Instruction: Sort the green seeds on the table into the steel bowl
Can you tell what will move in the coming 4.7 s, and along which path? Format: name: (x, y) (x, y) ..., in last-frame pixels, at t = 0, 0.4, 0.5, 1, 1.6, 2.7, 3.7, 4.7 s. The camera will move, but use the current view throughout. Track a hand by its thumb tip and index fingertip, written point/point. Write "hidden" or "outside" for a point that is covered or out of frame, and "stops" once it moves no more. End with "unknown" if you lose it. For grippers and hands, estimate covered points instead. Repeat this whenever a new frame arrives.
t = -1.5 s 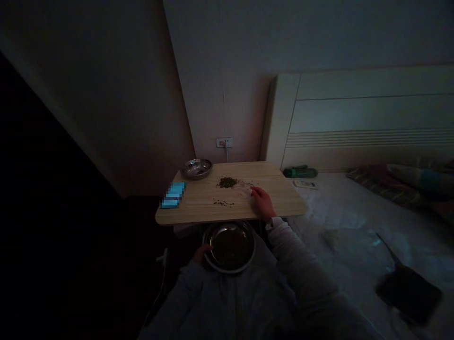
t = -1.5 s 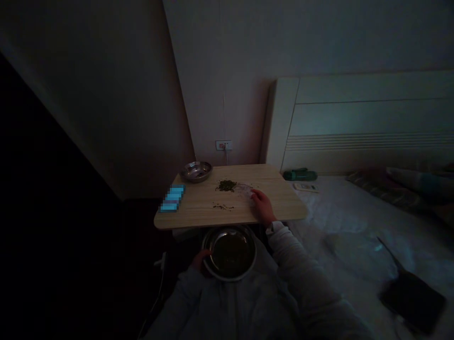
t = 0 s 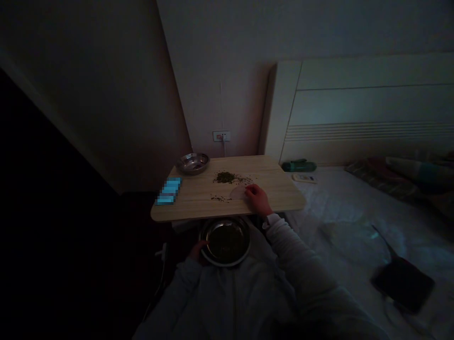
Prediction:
clear plastic scraper: (238, 194) (236, 195) (236, 195) (235, 195) (235, 195) (234, 198) (229, 205) (237, 197)
right hand: (247, 191)/(246, 190) (244, 193)/(244, 191) (244, 193)/(243, 191) (243, 194)/(243, 192) (242, 195)/(241, 192) (242, 196)/(241, 194) (238, 202)/(237, 202) (246, 192)/(244, 193)

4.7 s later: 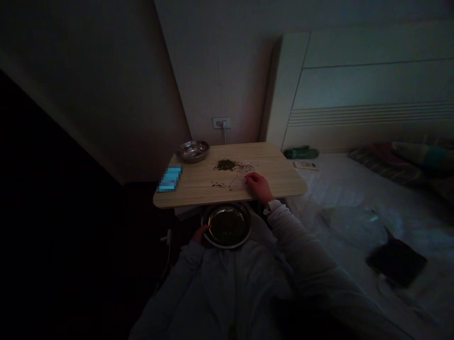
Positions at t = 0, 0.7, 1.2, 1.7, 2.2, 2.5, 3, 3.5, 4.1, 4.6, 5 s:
clear plastic scraper: (238, 183) (239, 184) (239, 184) (238, 186) (238, 190) (238, 184) (231, 189) (239, 185) (246, 176) (237, 178) (239, 181)
right hand: (247, 178)/(245, 179) (248, 178)/(246, 180) (248, 178)/(246, 180) (247, 181)/(245, 183) (244, 185)/(243, 187) (246, 179)/(244, 181) (238, 188)/(241, 188) (246, 184)/(250, 185) (253, 176)/(257, 178) (244, 176)/(244, 176) (246, 179)/(246, 179)

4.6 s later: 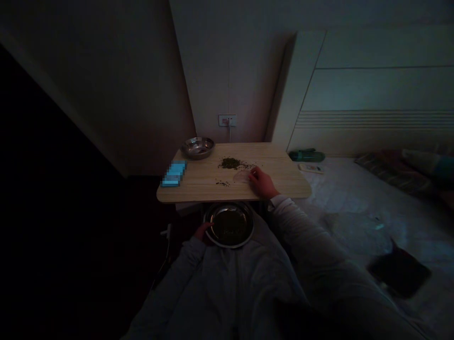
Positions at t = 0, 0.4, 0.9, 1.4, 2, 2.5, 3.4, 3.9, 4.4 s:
clear plastic scraper: (242, 177) (243, 180) (241, 184) (235, 194) (240, 184) (238, 183) stops
right hand: (249, 176)/(249, 175) (251, 179)/(250, 178) (249, 183)/(249, 182) (242, 192)/(244, 192) (247, 184)/(249, 185) (245, 184)/(248, 186) (245, 183)/(248, 185) (244, 184)/(246, 185) (241, 182)/(242, 181)

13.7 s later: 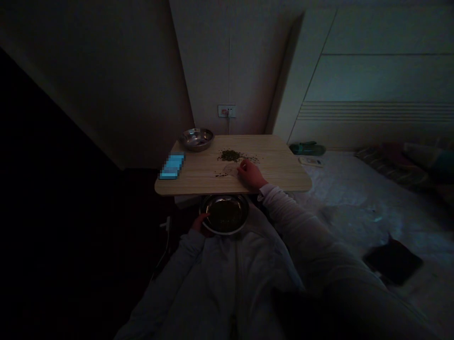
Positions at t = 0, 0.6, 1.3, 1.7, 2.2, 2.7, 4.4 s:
right hand: (238, 169)/(238, 168) (242, 176)/(243, 176) (243, 178)/(246, 177) (242, 176)/(245, 177) (241, 178)/(244, 178) stops

